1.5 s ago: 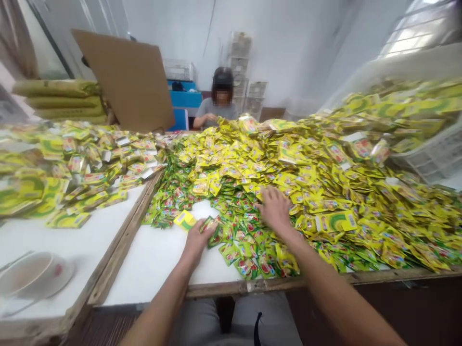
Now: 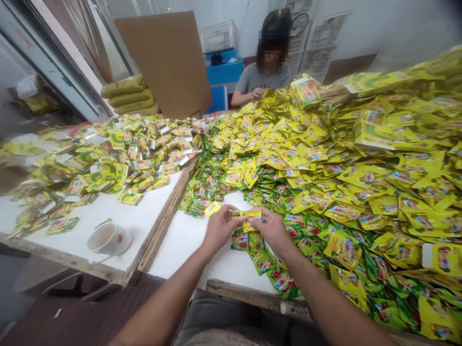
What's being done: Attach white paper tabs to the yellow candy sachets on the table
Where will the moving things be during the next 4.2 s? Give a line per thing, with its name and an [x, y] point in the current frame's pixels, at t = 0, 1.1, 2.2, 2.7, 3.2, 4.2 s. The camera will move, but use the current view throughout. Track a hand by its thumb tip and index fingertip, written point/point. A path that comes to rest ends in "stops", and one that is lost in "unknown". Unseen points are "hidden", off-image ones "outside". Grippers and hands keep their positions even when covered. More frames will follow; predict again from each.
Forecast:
yellow candy carton with white flap: [218, 210] [240, 228] [237, 237] hidden hidden hidden
small bunch of candy sachets: [250, 219] [256, 211] hidden hidden hidden hidden
small bunch of candy sachets: hidden hidden hidden [279, 200] [264, 208] [268, 205]
left hand: [244, 218]/[238, 211] [239, 229]/[242, 223] [240, 227]/[238, 225] [224, 202]/[217, 204] unknown
right hand: [247, 217]/[248, 212] [252, 213]/[250, 209] [249, 222]/[245, 206] [277, 205]/[279, 195] [262, 205]/[262, 203] [263, 204]/[264, 204]

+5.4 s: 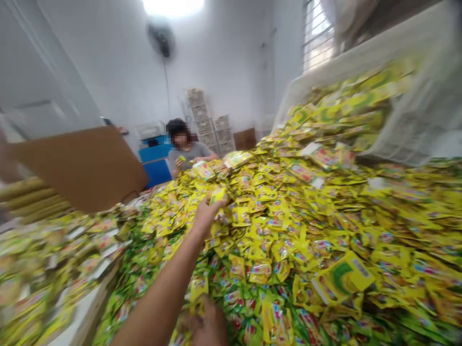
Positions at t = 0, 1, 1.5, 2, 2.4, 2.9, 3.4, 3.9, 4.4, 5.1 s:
yellow candy carton with white flap: [217, 198] [152, 325] outside outside outside outside outside outside outside hidden
small bunch of candy sachets: [196, 300] [182, 329] [192, 306] [193, 303] [189, 323] [185, 313] [181, 314] hidden hidden hidden
left hand: [220, 203]/[216, 202] [137, 330]/[146, 303] outside outside outside outside outside/[162, 339] outside/[162, 338] [49, 305]/[19, 306] [167, 313]/[166, 309]
right hand: [186, 316]/[188, 306] outside/[170, 333] [184, 312]/[189, 302] [187, 314]/[190, 305] [187, 333]/[188, 325] [178, 327]/[182, 313] [179, 323]/[184, 326] outside [189, 314]/[183, 291] [180, 308]/[181, 295]

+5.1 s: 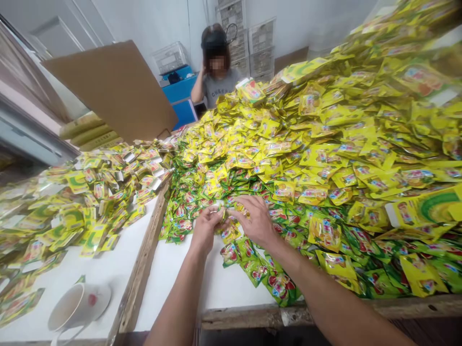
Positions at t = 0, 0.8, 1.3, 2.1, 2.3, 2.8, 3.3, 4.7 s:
yellow candy carton with white flap: [250, 90] [250, 90] [250, 90] [250, 90] [250, 90] [254, 79] [229, 116] [224, 238]
small bunch of candy sachets: [228, 215] [227, 226] [217, 220] [229, 215] [239, 203] [239, 212] [238, 220] [234, 215]
left hand: [225, 210]/[220, 210] [219, 219]/[219, 226] [223, 217]/[220, 218] [231, 215]/[229, 218] [245, 205]/[238, 206] [269, 77]/[248, 74] [243, 121]/[232, 118] [228, 234]/[228, 229]
right hand: [233, 210]/[232, 203] [226, 230]/[228, 230] [240, 214]/[236, 206] [232, 217]/[236, 210] [241, 206]/[236, 203] unknown

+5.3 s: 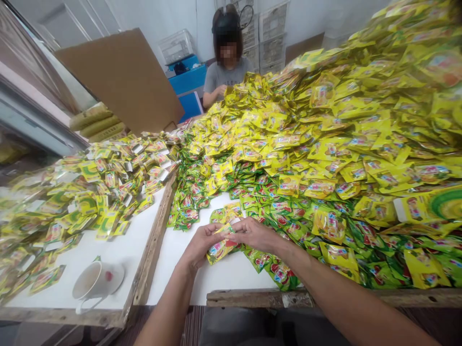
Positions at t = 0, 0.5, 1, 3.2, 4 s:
left hand: [231, 236]/[230, 233] [199, 188]/[193, 190] [228, 199]/[220, 202] unknown
right hand: [224, 236]/[236, 247] [254, 212]/[242, 200] [245, 199]/[241, 191] [278, 129]/[289, 117] [252, 209]/[248, 185]

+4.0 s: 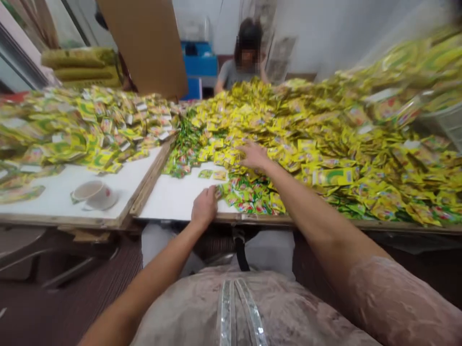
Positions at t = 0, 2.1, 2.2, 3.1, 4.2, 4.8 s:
yellow carton with green arc: hidden [303, 83] [303, 83] [290, 65] [251, 107] [248, 123]
yellow candy carton with white flap: hidden [300, 77] [300, 77] [300, 77] [242, 111] [234, 120]
right hand: [236, 165]/[236, 151] [324, 86]/[323, 84] [368, 72]/[364, 72] [336, 72]/[333, 64] [242, 83]/[247, 83] [242, 92]/[239, 86]

